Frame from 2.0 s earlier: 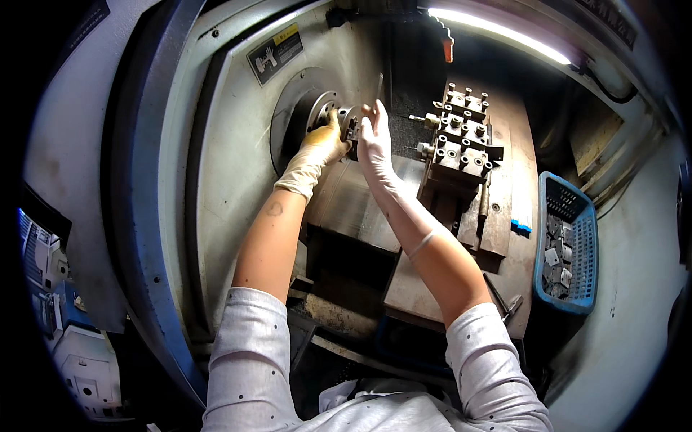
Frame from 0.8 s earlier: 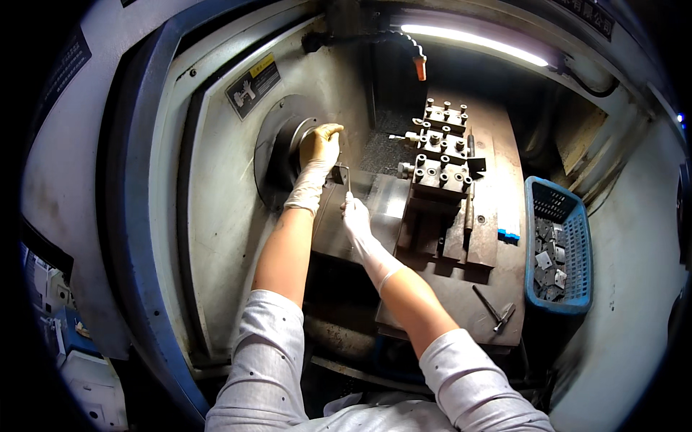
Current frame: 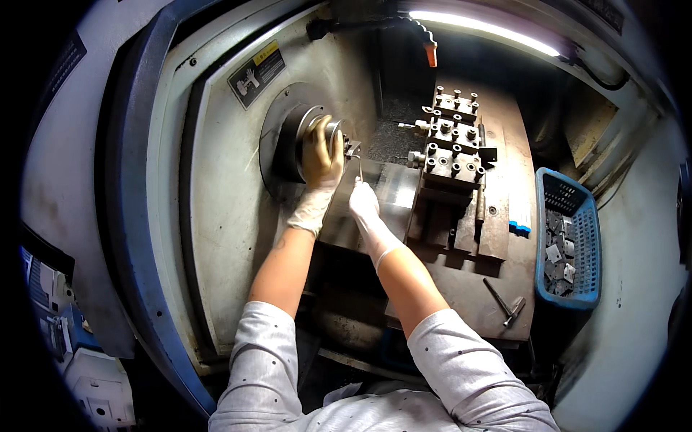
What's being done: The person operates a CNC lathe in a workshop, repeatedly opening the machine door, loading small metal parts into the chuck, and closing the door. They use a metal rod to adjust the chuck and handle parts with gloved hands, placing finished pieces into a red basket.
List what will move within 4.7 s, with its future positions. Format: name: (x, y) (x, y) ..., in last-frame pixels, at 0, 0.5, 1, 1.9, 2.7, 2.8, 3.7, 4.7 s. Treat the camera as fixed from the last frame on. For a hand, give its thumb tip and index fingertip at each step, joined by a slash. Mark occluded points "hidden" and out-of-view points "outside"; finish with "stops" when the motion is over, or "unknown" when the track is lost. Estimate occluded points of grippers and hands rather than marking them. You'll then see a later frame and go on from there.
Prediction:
metal hex key: (360, 170) (356, 167) (358, 170) (353, 169) (353, 193) (343, 203) hidden hidden
round lathe chuck with bolt holes: (317, 143) (315, 139) (321, 141) (312, 141) (320, 134) (318, 134) (261, 262) hidden
left hand: (339, 132)/(330, 117) (341, 121)/(340, 113) (341, 126)/(332, 113) (343, 124)/(346, 116) (349, 119)/(356, 117) (346, 119)/(353, 118) (114, 298)/(73, 295) unknown
right hand: (357, 176)/(358, 189) (354, 179)/(344, 200) (351, 186)/(342, 206) (347, 179)/(338, 194) (372, 189)/(353, 199) (358, 199)/(342, 207) (449, 401)/(447, 389) outside

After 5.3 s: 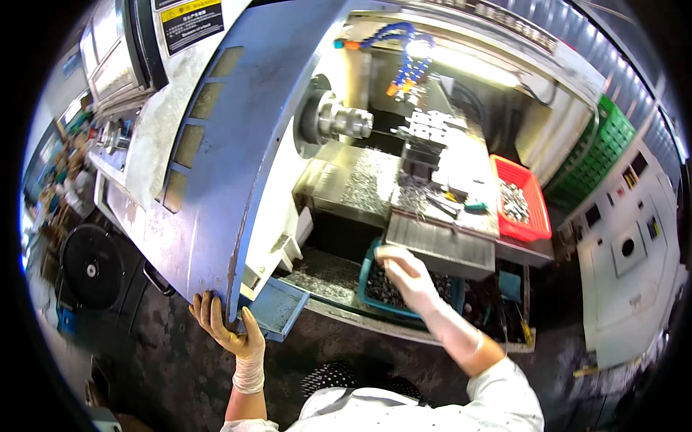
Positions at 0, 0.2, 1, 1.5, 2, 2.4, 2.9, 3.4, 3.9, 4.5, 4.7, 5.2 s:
blue sliding lathe door with four panes: (240, 162) (236, 162) (233, 170) (215, 160) (190, 130) (181, 147) (220, 142) (226, 155) stops
air blow gun with hose: (503, 316) (503, 316) (503, 316) (503, 316) (503, 316) (500, 310) (392, 166) (374, 160) (369, 155) stops
small shiny metal part: (371, 125) (371, 125) (372, 127) (390, 163) hidden hidden hidden hidden hidden hidden hidden hidden
left hand: (237, 309)/(212, 298) (227, 312)/(208, 307) (228, 328)/(210, 320) (220, 316)/(202, 312) (211, 308)/(186, 304) (213, 308)/(184, 302) (223, 308)/(200, 299) (228, 307)/(207, 299) (230, 309)/(206, 299) unknown
right hand: (384, 262)/(377, 254) (368, 143)/(363, 147) (373, 124)/(371, 130) (390, 171)/(396, 161) (501, 312)/(516, 309) (502, 324)/(503, 317) (379, 174)/(379, 174) (360, 162)/(362, 163) (353, 158)/(356, 163) stops

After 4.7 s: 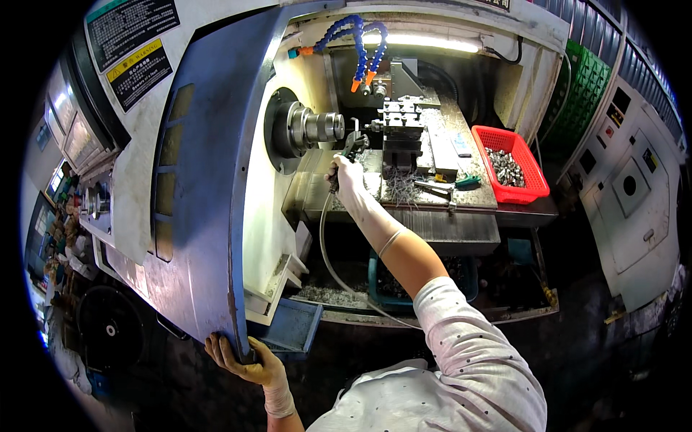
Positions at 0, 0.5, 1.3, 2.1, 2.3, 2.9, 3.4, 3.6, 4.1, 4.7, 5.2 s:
blue sliding lathe door with four panes: (208, 192) (209, 193) (193, 164) hidden hidden (192, 196) (209, 187) (216, 197) (217, 201) (221, 209) (221, 209)
air blow gun with hose: (349, 154) (347, 156) (523, 258) (497, 296) (497, 296) hidden hidden hidden hidden hidden hidden
small dark metal part: hidden hidden hidden hidden hidden (331, 214) (352, 130) (345, 128) (341, 128) hidden hidden
left hand: (242, 340)/(218, 336) (244, 341)/(221, 337) (226, 337)/(198, 341) unknown
right hand: (331, 156)/(331, 161) (331, 158)/(334, 162) (509, 261)/(512, 254) (424, 295)/(421, 294) (426, 290)/(423, 288) (339, 204)/(335, 195) (346, 128)/(349, 126) (347, 124)/(344, 123) (330, 131)/(342, 125) (321, 125)/(329, 120) (329, 124)/(338, 120)

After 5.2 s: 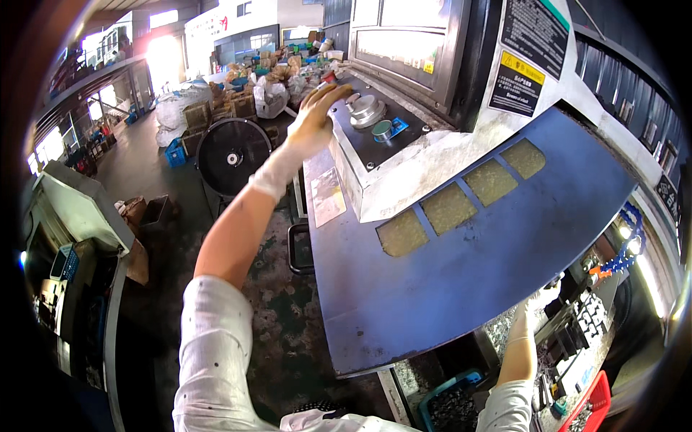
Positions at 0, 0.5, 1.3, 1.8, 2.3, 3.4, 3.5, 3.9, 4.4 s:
left hand: (334, 114)/(351, 90) (391, 164)/(370, 115) unknown
right hand: (552, 270)/(557, 272) (522, 292)/(525, 288) unknown

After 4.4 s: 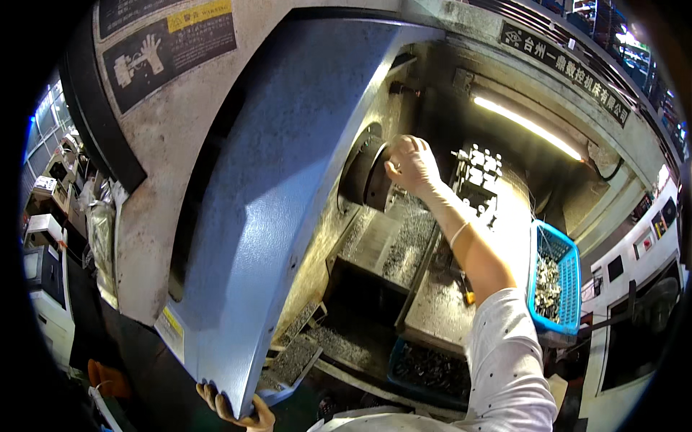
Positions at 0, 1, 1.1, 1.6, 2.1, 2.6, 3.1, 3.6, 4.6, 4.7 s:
blue sliding lathe door with dark window: (259, 216) (244, 237) (236, 229) (221, 232) stops
straight metal rod: (503, 317) (503, 317) (503, 317) (503, 317) (503, 317) (499, 310) (424, 402) (426, 416) (449, 414) (457, 407)
small machined metal fitting: hidden (403, 187) (399, 191) (354, 232) (370, 369) (365, 384) (385, 384) (399, 406) (342, 374) (323, 371)
left hand: (252, 400)/(216, 394) (262, 415)/(223, 401) (263, 417)/(224, 404) (322, 374)/(304, 346) (361, 357)/(375, 354) (356, 370)/(367, 373) (380, 384)/(388, 379) (399, 412)/(402, 406) (355, 388)/(363, 386) (318, 369)/(335, 370)
right hand: (392, 168)/(398, 154) (411, 193)/(406, 190) (407, 192)/(399, 193) (365, 228)/(359, 235) (491, 306)/(495, 299) (507, 304)/(509, 300) (424, 398)/(431, 391) (426, 414)/(427, 409) (452, 407)/(450, 413) (459, 407)/(458, 408)

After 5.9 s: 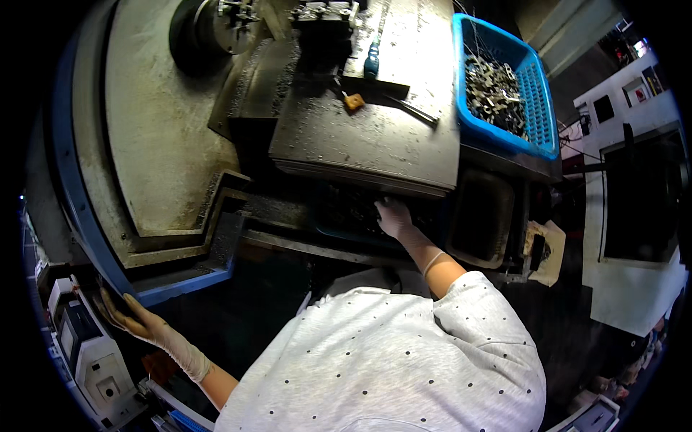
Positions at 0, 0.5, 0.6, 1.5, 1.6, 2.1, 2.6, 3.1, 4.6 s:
blue sliding lathe door with dark window: (70, 189) (96, 154) (101, 144) (115, 131) (114, 134) (117, 138) (116, 140) (130, 135) (144, 123)
dark cylindrical lathe chuck: (220, 24) (220, 24) (220, 24) (220, 24) (220, 24) (220, 24) (213, 26) (194, 23) (70, 129)
small dark metal fitting: hidden (390, 212) (391, 212) (276, 26) (270, 28) (267, 26) (264, 25) hidden hidden
left hand: (122, 295)/(100, 290) (133, 293)/(115, 282) (133, 293)/(116, 280) (145, 299)/(130, 285) (146, 303)/(132, 289) (147, 306)/(132, 289) (149, 314)/(134, 297) (152, 297)/(136, 281) unknown
right hand: (379, 215)/(380, 204) (391, 219)/(392, 214) (394, 217)/(394, 211) (278, 21)/(273, 27) (275, 24)/(270, 29) (274, 16)/(269, 25) (261, 26)/(260, 32) (245, 3)/outside (220, 293)/(200, 272)

